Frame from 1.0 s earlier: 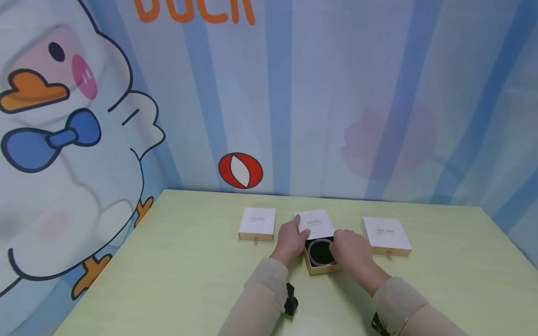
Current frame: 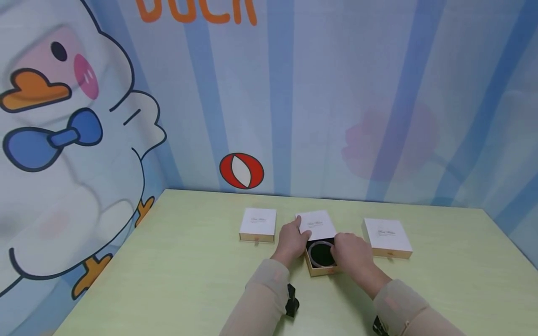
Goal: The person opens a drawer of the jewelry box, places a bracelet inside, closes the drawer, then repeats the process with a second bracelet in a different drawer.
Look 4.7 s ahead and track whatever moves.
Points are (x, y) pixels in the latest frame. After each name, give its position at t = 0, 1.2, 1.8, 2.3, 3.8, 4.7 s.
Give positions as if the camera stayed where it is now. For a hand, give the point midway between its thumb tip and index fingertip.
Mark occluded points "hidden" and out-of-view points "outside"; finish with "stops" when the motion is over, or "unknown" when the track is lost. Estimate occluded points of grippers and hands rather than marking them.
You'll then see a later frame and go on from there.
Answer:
right hand: (331, 243) (326, 250) (325, 258) stops

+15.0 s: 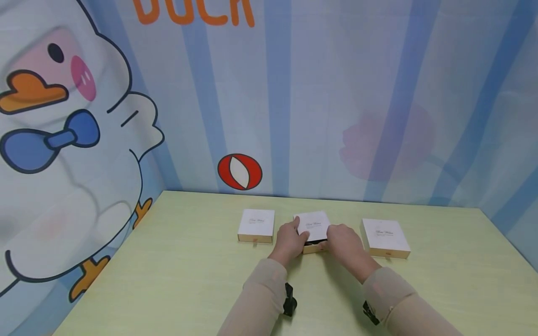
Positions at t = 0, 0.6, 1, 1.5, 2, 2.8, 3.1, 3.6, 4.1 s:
left hand: (300, 219) (299, 219) (299, 219) (300, 219) (300, 219) (299, 223) (303, 233) (305, 236) (302, 233)
right hand: (319, 240) (319, 239) (319, 239) (320, 237) (322, 234) (325, 237) (328, 234) stops

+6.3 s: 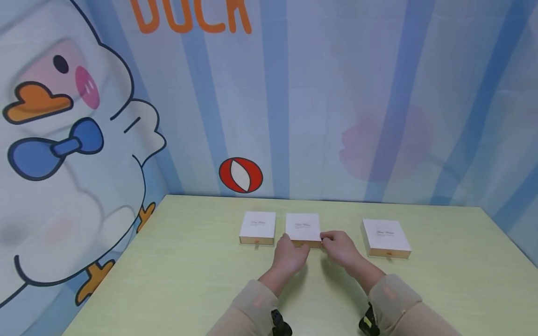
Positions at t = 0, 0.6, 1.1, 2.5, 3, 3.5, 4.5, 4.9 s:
left hand: (292, 235) (293, 233) (298, 233) (319, 234) (327, 237) (335, 238) (350, 242) (356, 244)
right hand: (318, 233) (319, 232) (324, 231) (341, 228) (349, 226) (359, 227) (370, 227) (377, 227)

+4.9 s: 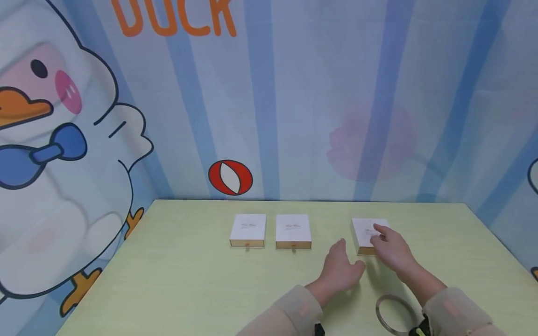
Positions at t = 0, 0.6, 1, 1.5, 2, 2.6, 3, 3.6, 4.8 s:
white jewelry box with drawer: (372, 236) (372, 236) (374, 236) (374, 236) (369, 235) (362, 236) stops
left hand: (345, 243) (353, 244) (357, 244) (360, 246) (358, 246) (353, 246) (347, 244) (343, 240) (341, 231)
right hand: (366, 225) (374, 226) (377, 228) (382, 231) (378, 231) (374, 231) (372, 232) (373, 234) (364, 257)

